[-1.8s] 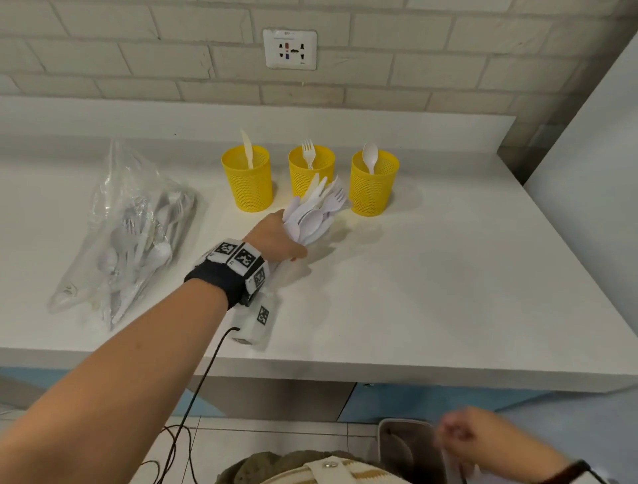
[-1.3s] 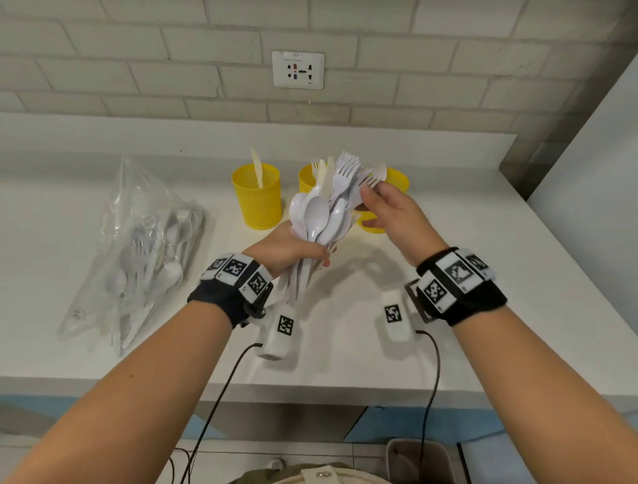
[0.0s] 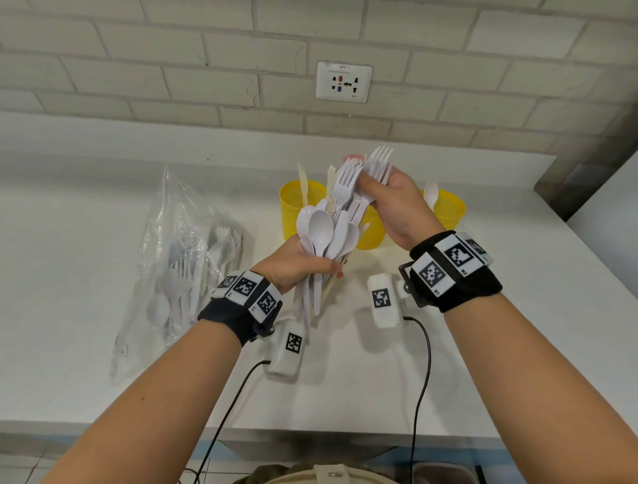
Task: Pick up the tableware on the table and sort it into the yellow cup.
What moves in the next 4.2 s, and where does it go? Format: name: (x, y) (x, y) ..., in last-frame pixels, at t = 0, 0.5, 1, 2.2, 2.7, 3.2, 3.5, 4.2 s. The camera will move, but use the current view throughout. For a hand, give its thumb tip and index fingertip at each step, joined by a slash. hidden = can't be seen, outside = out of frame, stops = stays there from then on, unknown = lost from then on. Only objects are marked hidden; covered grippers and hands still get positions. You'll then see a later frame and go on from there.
bunch of white plastic cutlery: (327, 228) (320, 227) (330, 218) (329, 205) (311, 203) (312, 191) (319, 187) (320, 185)
bunch of white plastic forks: (369, 180) (361, 172) (379, 151) (395, 120) (425, 121) (365, 187) hidden hidden
left hand: (342, 274)/(343, 258) (335, 263)/(335, 255) (347, 250)/(345, 244) (348, 236)/(347, 227) (329, 228)/(327, 224) (334, 216)/(331, 214) (341, 212)/(335, 206) (342, 215)/(340, 209)
right hand: (354, 170)/(345, 160) (338, 166)/(347, 137) (358, 136)/(367, 110) (379, 98)/(384, 71) (419, 94)/(434, 74) (352, 187)/(379, 155) (346, 152)/(349, 166) (328, 169)/(337, 159)

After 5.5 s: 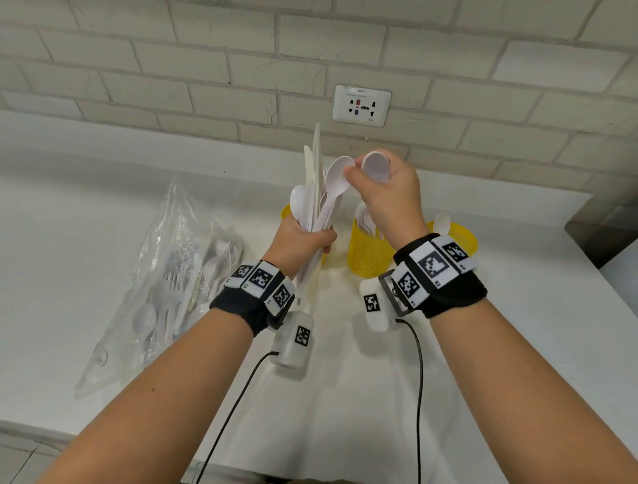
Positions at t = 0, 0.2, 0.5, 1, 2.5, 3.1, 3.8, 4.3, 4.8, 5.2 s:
bunch of white plastic cutlery: (314, 208) (323, 208) (319, 213) (324, 211) (322, 221) (313, 219) (262, 210) (288, 205) (307, 214) (310, 214)
left hand: (331, 237)/(329, 230) (343, 235)/(339, 234) (344, 235)/(333, 239) (352, 237)/(337, 241) (345, 247)/(334, 245) (335, 247)/(320, 251) (288, 225)/(276, 238) (314, 226)/(302, 231) (324, 238)/(310, 244) (329, 232)/(314, 244)
right hand: (347, 167)/(352, 172) (344, 172)/(356, 169) (438, 134)/(451, 131) (434, 212)/(446, 201) (322, 203)/(330, 195) (325, 156)/(323, 164) (292, 185)/(295, 186) (289, 183)/(295, 174) (326, 157)/(333, 154) (323, 155)/(328, 156)

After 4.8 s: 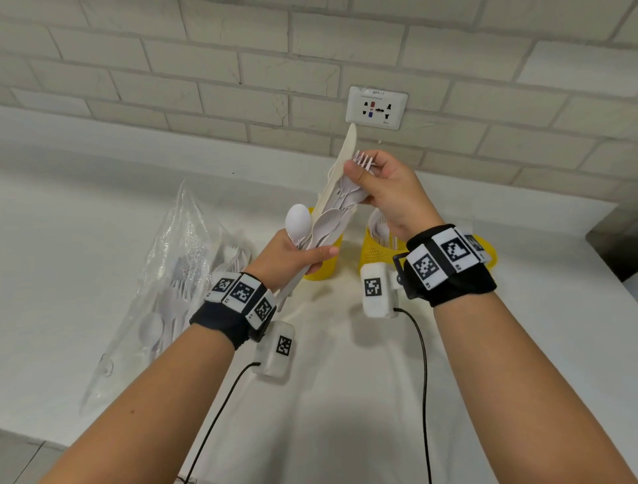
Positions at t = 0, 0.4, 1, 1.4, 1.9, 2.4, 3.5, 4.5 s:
bunch of white plastic cutlery: (319, 224) (322, 224) (324, 223) (315, 225) (330, 222) (326, 225) (309, 213) (267, 200)
left hand: (337, 250)/(321, 256) (342, 243)/(327, 256) (347, 239)/(334, 257) (334, 239)/(322, 256) (353, 244)/(334, 254) (349, 246)/(328, 259) (331, 210)/(340, 226) (293, 211)/(290, 216)
right hand: (342, 166)/(349, 163) (338, 164)/(344, 165) (369, 128)/(365, 140) (464, 114)/(458, 127) (395, 177)/(389, 179) (444, 120)/(421, 122) (332, 198)/(330, 210) (308, 213)/(309, 202)

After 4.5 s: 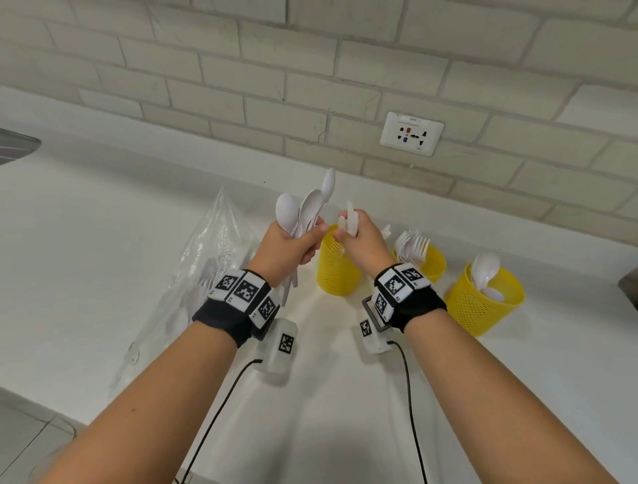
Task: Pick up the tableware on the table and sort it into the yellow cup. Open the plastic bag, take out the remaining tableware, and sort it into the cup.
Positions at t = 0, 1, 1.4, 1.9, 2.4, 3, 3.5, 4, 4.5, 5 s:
bunch of white plastic cutlery: (302, 214) (354, 233) (413, 246) (466, 221) hidden hidden hidden hidden hidden hidden
clear plastic zip bag: (197, 279) (197, 279) (197, 279) (197, 279) (197, 279) (197, 279) (235, 303) (311, 340) (416, 347) (406, 350)
left hand: (325, 226)/(322, 230) (386, 252)/(374, 253) (448, 253)/(431, 248) (480, 186)/(493, 196) (503, 252)/(516, 259) (226, 246)/(186, 219) (228, 280)/(226, 262) (338, 288)/(327, 294) (368, 295)/(371, 280) (381, 270)/(389, 264)
right hand: (337, 229)/(339, 219) (445, 165)/(433, 174) (461, 212)/(471, 209) (517, 234)/(513, 237) (488, 275)/(503, 254) (467, 273)/(536, 239) (289, 266)/(288, 227) (352, 284)/(346, 274) (514, 320)/(521, 327) (390, 280)/(393, 259)

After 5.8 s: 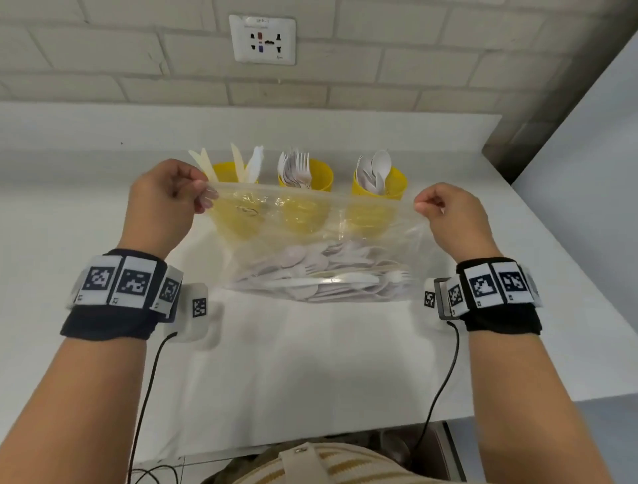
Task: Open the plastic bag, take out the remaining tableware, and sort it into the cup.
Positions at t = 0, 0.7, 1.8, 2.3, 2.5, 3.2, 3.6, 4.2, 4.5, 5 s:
clear plastic zip bag: (319, 250) (311, 259) (344, 286) (351, 286) (346, 293) (342, 282) (342, 283) (344, 271) (341, 273) (346, 275)
left hand: (196, 179)/(204, 182) (220, 176)/(221, 170) (307, 290)/(304, 282) (319, 250)/(315, 245) (374, 286)/(367, 278) (369, 314)/(364, 275) (366, 314)/(357, 258) (337, 258)/(317, 220) (300, 258)/(296, 252) (355, 263)/(349, 246)
right hand: (421, 202)/(416, 203) (356, 242)/(353, 241) (391, 296)/(380, 291) (384, 297)/(376, 297) (387, 298)/(378, 284) (402, 307)/(392, 276) (400, 297)/(392, 259) (382, 283)/(381, 238) (380, 281)/(375, 251) (385, 289)/(390, 252)

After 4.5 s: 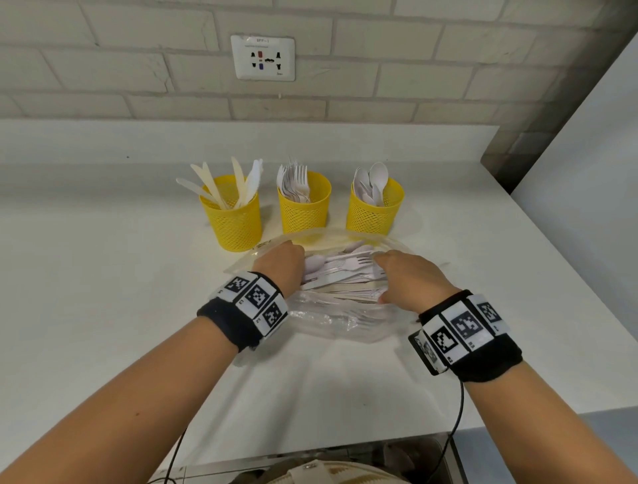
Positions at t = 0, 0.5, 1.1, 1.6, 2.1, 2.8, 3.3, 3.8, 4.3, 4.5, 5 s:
clear plastic zip bag: (337, 283) (341, 286) (345, 289) (349, 293) (349, 299) (358, 311) (336, 298) stops
bunch of white plastic cutlery: hidden hidden hidden (368, 297) (366, 303) (367, 285) (358, 222) (324, 190) (301, 187) (296, 184) (263, 186)
bunch of white plastic forks: hidden hidden hidden hidden hidden hidden hidden (370, 163) (347, 151) (335, 145) (340, 111)
left hand: (299, 268)/(295, 262) (352, 273)/(346, 256) (355, 326)/(356, 290) (356, 329)/(358, 291) (354, 334)/(355, 295) (357, 307)/(352, 284) (359, 262)/(355, 243) (349, 217)/(355, 205) (327, 216)/(330, 207) (322, 215)/(325, 207) (294, 205)/(297, 203)
right hand: (377, 291)/(373, 261) (383, 299)/(387, 262) (394, 313)/(388, 285) (403, 319)/(398, 297) (414, 308)/(412, 303) (410, 307)/(399, 262) (427, 237)/(405, 211) (346, 129)/(327, 141) (332, 117)/(321, 117) (311, 116)/(301, 117) (344, 58)/(342, 55)

